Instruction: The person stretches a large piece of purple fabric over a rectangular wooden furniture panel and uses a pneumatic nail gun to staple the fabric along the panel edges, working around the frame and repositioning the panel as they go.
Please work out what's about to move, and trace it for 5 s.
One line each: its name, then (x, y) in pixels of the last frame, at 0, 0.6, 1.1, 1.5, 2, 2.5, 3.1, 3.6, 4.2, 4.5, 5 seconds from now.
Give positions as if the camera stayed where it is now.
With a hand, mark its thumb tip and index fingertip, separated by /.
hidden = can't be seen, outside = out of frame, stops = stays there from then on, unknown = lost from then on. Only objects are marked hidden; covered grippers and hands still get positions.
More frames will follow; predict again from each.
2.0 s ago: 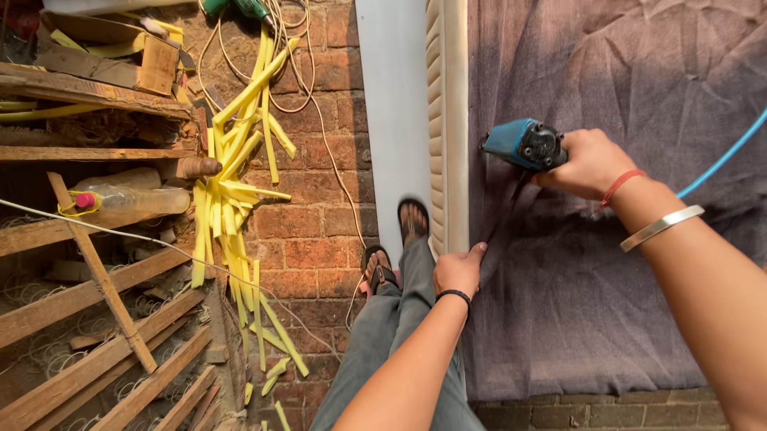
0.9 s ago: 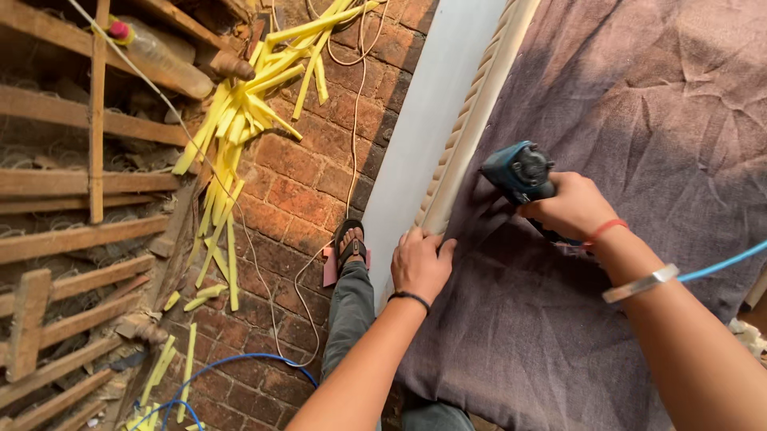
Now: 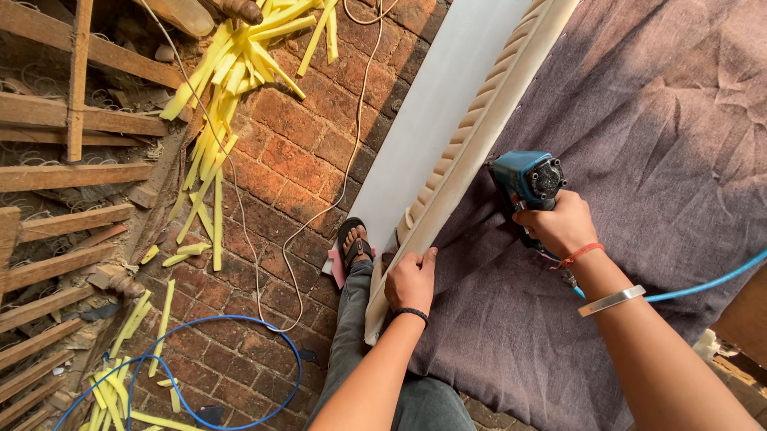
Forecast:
blue pneumatic staple gun: (527, 182) (490, 230) (482, 237) (465, 255) (458, 270) (457, 274) (441, 308) (478, 258) (509, 159) (509, 174) (509, 174)
large purple fabric: (623, 180) (602, 185) (585, 185) (579, 188) (566, 199) (557, 203) (545, 215) (565, 197) (588, 226) (594, 254) (598, 255)
left hand: (434, 250)/(424, 270) (433, 243)/(423, 261) (414, 275)/(407, 285) (409, 268)/(398, 283) (416, 302)/(407, 308) (401, 286)/(390, 294) (403, 315)/(386, 305) (403, 317)/(392, 307) (408, 298)/(400, 295) (395, 291)/(390, 286) (387, 288)/(384, 286)
right hand: (519, 217)/(526, 218) (495, 260)/(508, 251) (488, 265)/(500, 256) (478, 278)/(483, 263) (470, 294)/(476, 280) (472, 298)/(480, 283) (459, 320)/(455, 302) (494, 276)/(489, 241) (499, 195)/(503, 154) (624, 323)/(648, 314) (692, 422)/(692, 424)

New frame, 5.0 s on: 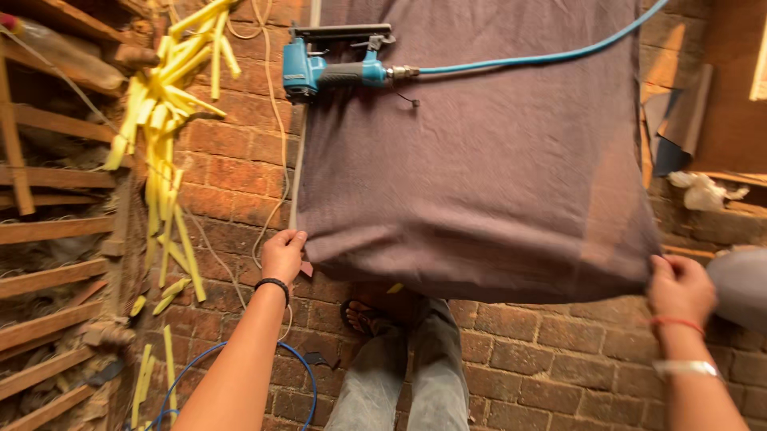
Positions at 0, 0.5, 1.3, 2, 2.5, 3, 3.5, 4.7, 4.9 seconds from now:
blue pneumatic staple gun: (336, 65) (336, 65) (336, 65) (336, 65) (336, 65) (329, 47) (347, 150) (334, 231) (332, 233)
large purple fabric: (473, 120) (477, 72) (459, 95) (458, 119) (464, 125) (468, 49) (454, 83) (452, 105) (450, 107)
left hand: (304, 232)/(305, 235) (287, 209)/(311, 207) (298, 224)/(307, 228) (317, 237)/(321, 236) (315, 240)/(312, 246) (316, 240)/(305, 246) (315, 241)/(304, 241) stops
right hand: (656, 253)/(660, 258) (653, 239)/(663, 240) (426, 238)/(423, 211) (329, 233)/(322, 232) (328, 238)/(325, 237) (334, 105)/(319, 68) (363, 159)/(345, 127) (346, 241)/(340, 222) (344, 243)/(336, 226)

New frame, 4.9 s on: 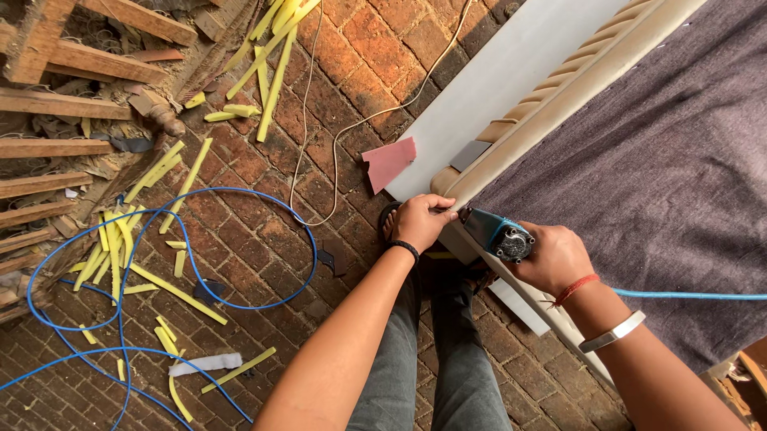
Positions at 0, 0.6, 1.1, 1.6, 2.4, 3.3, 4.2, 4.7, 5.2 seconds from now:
blue pneumatic staple gun: (497, 235) (532, 243) outside outside outside hidden outside outside outside
large purple fabric: (659, 174) outside outside outside outside outside outside (740, 29) outside
left hand: (454, 215)/(450, 202) (403, 236)/(411, 228) (425, 230)/(433, 222) (674, 309)/(672, 290) outside outside outside outside outside
right hand: (508, 257)/(505, 230) (533, 264)/(538, 238) (697, 371)/(763, 336) outside outside unknown

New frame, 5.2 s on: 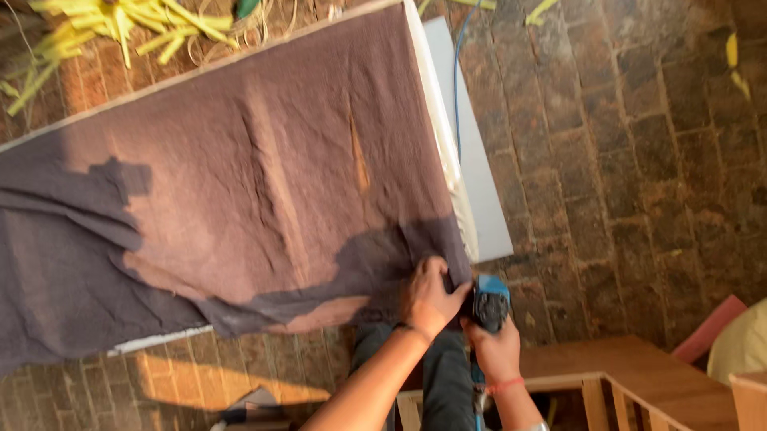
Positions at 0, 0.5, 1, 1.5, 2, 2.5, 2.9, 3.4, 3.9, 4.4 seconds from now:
blue pneumatic staple gun: (489, 306) (495, 304) (532, 274) (535, 281) (506, 237) (493, 237) (499, 212) (488, 79) (442, 12) (454, 43)
large purple fabric: (216, 210) (221, 213) (191, 220) (224, 211) (221, 212) (219, 215) (218, 199) (227, 218) (235, 217) (240, 214)
left hand: (468, 280)/(446, 268) (451, 270)/(452, 258) (367, 251)/(361, 239) (460, 252)/(461, 236) (457, 270)/(457, 239) (460, 271)/(456, 239) (464, 278)/(460, 251) (445, 111)/(405, 81) (450, 106)/(414, 65) (459, 118)/(424, 79)
right hand: (466, 322)/(474, 316) (473, 315)/(479, 317) (508, 275)/(514, 282) (515, 291)/(518, 295) (504, 263)/(513, 252) (498, 260)/(506, 243) (501, 239)/(503, 216) (481, 102)/(494, 98) (447, 35)/(458, 22) (462, 63)/(480, 51)

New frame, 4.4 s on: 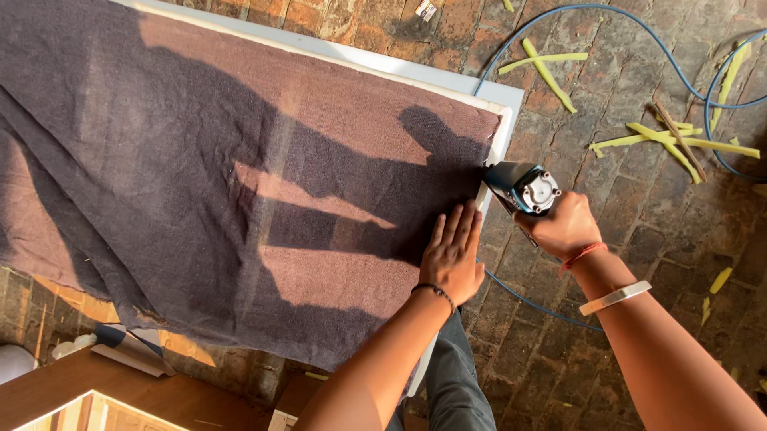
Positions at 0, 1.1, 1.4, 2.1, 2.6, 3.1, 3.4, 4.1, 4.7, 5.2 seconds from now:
blue pneumatic staple gun: (523, 189) (494, 260) (485, 283) (465, 344) (453, 367) (450, 368) (452, 357) outside (102, 302) outside
large purple fabric: (216, 186) (217, 199) (216, 198) (220, 202) (210, 197) (208, 207) (192, 201) (212, 110) stops
left hand: (481, 263)/(475, 208) (448, 354)/(443, 299) (447, 345)/(450, 298) (412, 406)/(426, 358) (392, 417)/(414, 375) (394, 417)/(415, 371) (394, 415)/(411, 371) outside/(197, 415) outside outside
right hand: (517, 217)/(539, 212) (491, 288)/(508, 276) (485, 312)/(495, 292) (460, 371)/(470, 350) (445, 392)/(458, 374) (443, 395)/(458, 377) (448, 383)/(461, 369) outside (97, 331)/(131, 318) outside

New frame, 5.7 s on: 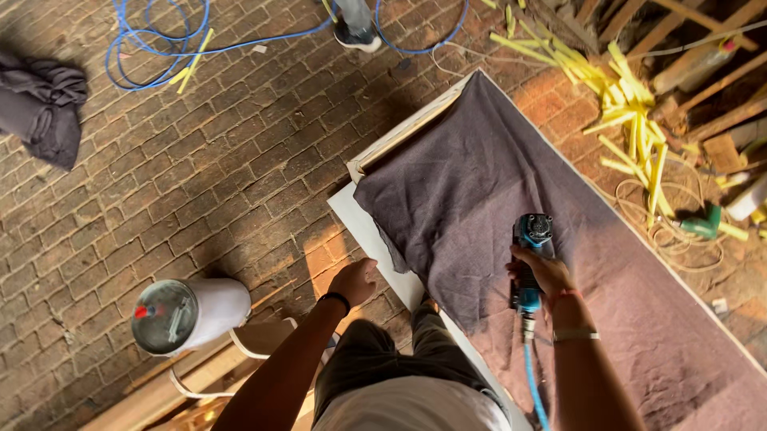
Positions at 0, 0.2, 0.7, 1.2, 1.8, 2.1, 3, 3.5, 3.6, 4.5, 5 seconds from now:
blue pneumatic staple gun: (531, 254) (502, 267) (443, 235) (430, 230) (433, 205) (422, 209) (381, 203) (357, 199) (351, 197) (367, 209) (408, 207)
large purple fabric: (557, 257) (557, 257) (499, 239) (523, 245) (505, 228) (483, 215) (447, 182) (496, 225) (496, 226) (478, 207) (472, 200)
left hand: (373, 285)/(373, 262) (361, 264)/(370, 247) (366, 221)/(365, 209) (374, 217)/(363, 220) (353, 191)/(345, 191) (350, 199)/(342, 186) (356, 213)/(353, 179) (377, 261)/(380, 251) (361, 251)/(366, 251) (376, 188)/(372, 192) (367, 184)/(360, 182)
right hand: (514, 251)/(515, 260) (483, 265)/(489, 275) (426, 240)/(436, 252) (412, 235)/(417, 248) (416, 213)/(422, 223) (405, 218)/(413, 227) (372, 218)/(385, 207) (354, 215)/(364, 203) (351, 211)/(359, 203) (360, 221)/(374, 218) (394, 215)/(409, 214)

